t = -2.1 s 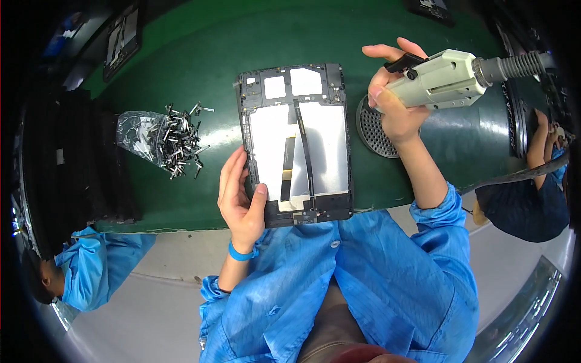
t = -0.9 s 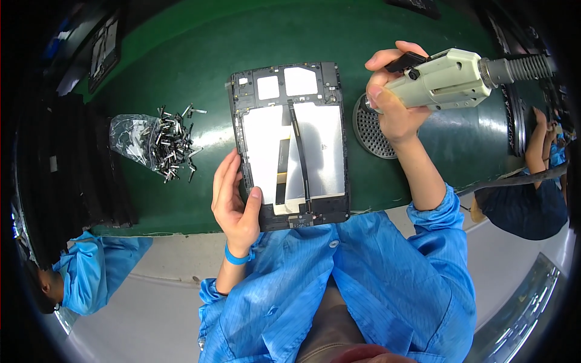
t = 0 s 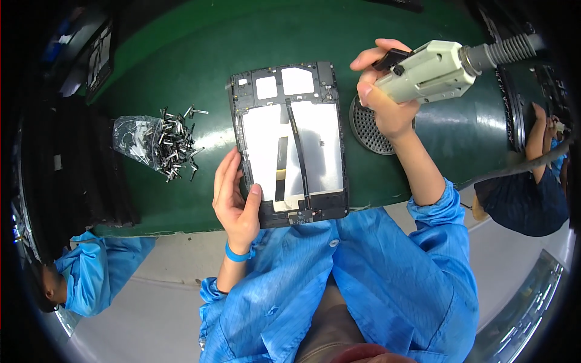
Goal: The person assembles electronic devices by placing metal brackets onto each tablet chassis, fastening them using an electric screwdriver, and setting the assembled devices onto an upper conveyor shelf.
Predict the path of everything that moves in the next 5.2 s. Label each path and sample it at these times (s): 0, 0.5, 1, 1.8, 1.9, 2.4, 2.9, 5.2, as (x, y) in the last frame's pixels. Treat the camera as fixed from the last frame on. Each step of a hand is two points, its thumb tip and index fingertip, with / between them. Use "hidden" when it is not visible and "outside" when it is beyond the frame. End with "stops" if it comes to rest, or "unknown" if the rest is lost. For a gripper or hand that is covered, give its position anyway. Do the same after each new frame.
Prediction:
white electric screwdriver: (425, 74) (443, 76) (439, 65) (428, 6) (432, 6) outside (287, 28) (300, 35)
small metal bracket: hidden hidden hidden (251, 75) (256, 75) (259, 82) (262, 89) (266, 84)
left hand: (256, 184)/(238, 155) (256, 183)/(239, 151) (207, 148)/(203, 140) (235, 80)/(236, 74) (242, 78)/(243, 72) (248, 85)/(247, 83) (254, 90)/(255, 87) (258, 88)/(262, 85)
right hand: (362, 85)/(371, 43) (380, 76)/(400, 35) (373, 69)/outside (341, 12)/outside (347, 12)/outside (277, 31)/outside (236, 63)/(243, 4) (250, 62)/(252, 8)

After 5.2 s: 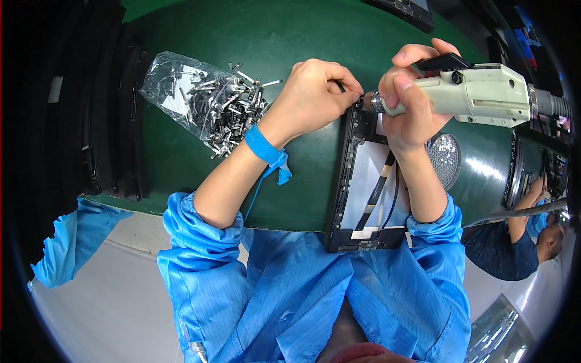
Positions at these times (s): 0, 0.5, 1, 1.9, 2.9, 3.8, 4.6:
white electric screwdriver: (468, 95) (471, 103) (475, 103) (500, 87) (559, 153) (560, 139) (561, 155)
black tablet chassis: (401, 9) (401, 9) (401, 9) (401, 9) (401, 9) (401, 9) outside
right hand: (401, 79)/(433, 36) (406, 81)/(438, 41) (402, 81)/(436, 39) (444, 63)/(468, 28) unknown

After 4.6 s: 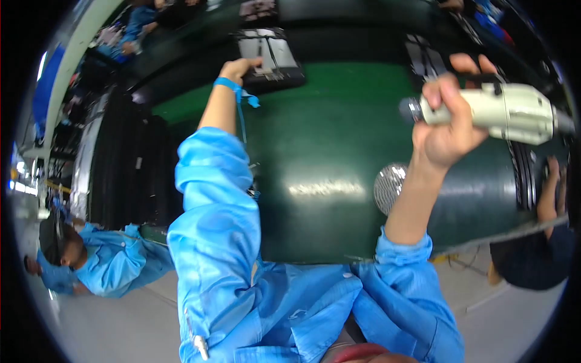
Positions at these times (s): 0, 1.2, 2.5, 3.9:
white electric screwdriver: (495, 111) (428, 160) (424, 162) (382, 181)
black tablet chassis: (269, 59) (316, 208) (312, 208) (291, 222)
left hand: (250, 58)/(251, 65) (279, 233)/(275, 217) (278, 230)/(275, 216) (322, 217)/(317, 214)
right hand: (446, 83)/(479, 56) (386, 163)/(410, 132) (381, 164)/(405, 130) (337, 194)/(361, 125)

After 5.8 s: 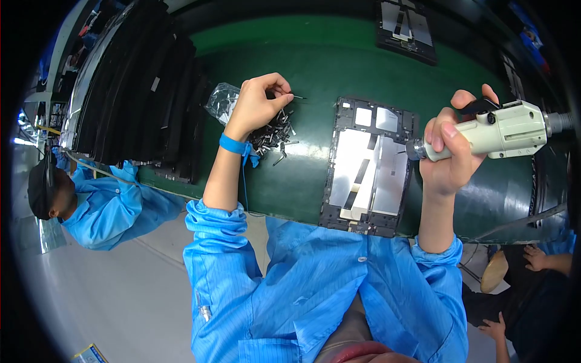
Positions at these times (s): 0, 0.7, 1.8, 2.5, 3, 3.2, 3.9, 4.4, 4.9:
white electric screwdriver: (495, 132) (492, 129) (450, 95) (403, 92) (393, 90) (392, 94) (466, 62) (571, 168) hidden
black tablet chassis: (369, 168) (369, 168) (369, 168) (369, 168) (369, 168) (369, 168) (371, 185) (421, 36) (414, 34)
black tablet chassis: (406, 30) (406, 30) (406, 30) (406, 30) (406, 30) (406, 30) (406, 30) (406, 30) (334, 5)
small metal bracket: (298, 97) (343, 99) (348, 117) (352, 118) (351, 117) (351, 118) hidden hidden hidden
left hand: (291, 99)/(288, 94) (335, 100)/(336, 96) (342, 116)/(343, 115) (346, 119)/(348, 119) (347, 118)/(349, 119) (347, 118)/(348, 120) (346, 230)/(334, 185) (400, 43)/(385, 24) (307, 20)/(278, 21)
right hand: (452, 127)/(480, 84) (445, 125)/(475, 81) (395, 94)/(422, 53) (354, 96)/(377, 59) (343, 101)/(359, 58) (344, 102)/(356, 62) (419, 52)/(443, 23) unknown

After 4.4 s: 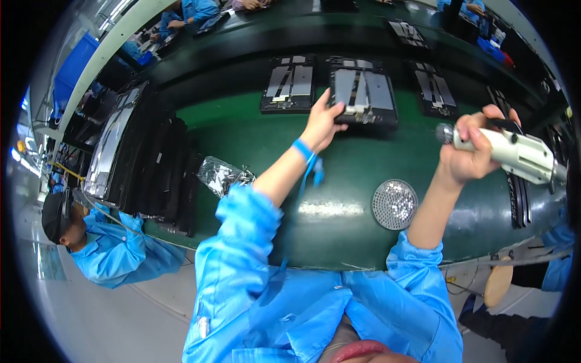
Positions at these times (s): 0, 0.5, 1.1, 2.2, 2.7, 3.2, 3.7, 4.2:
white electric screwdriver: (510, 152) (516, 154) (466, 181) (424, 175) (422, 176) (418, 183) (426, 175) (413, 178)
black tablet chassis: (361, 91) (284, 99) stops
black tablet chassis: (288, 84) (284, 83) (309, 106) (335, 210) (332, 209) stops
left hand: (342, 104)/(332, 88) (273, 95)/(251, 98) (279, 106)/(283, 109) (309, 240)/(298, 215) (306, 240)/(301, 219) (308, 241)/(300, 220) (305, 240)/(301, 220) (264, 199)/(264, 195)
right hand: (477, 131)/(510, 108) (482, 129)/(514, 105) (434, 187)/(452, 153) (392, 182)/(406, 154) (389, 184)/(402, 156) (382, 188)/(391, 162) (389, 176)/(407, 151) (378, 182)/(398, 145)

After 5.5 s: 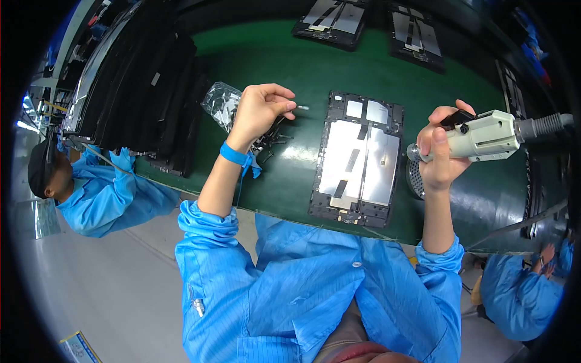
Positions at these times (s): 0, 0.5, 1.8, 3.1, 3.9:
white electric screwdriver: (474, 139) (477, 140) (467, 141) (444, 134) hidden
black tablet chassis: (357, 160) (357, 160) (357, 160) (357, 160) (395, 212)
small metal bracket: (302, 107) (337, 88) (381, 141) (378, 142) hidden
left hand: (292, 103)/(292, 100) (327, 89)/(328, 85) (368, 139)/(373, 140) (372, 138)/(373, 140) (369, 277)/(348, 230)
right hand: (435, 129)/(458, 100) (438, 129)/(458, 101) (404, 134)/(436, 89) (378, 128)/(407, 91) unknown

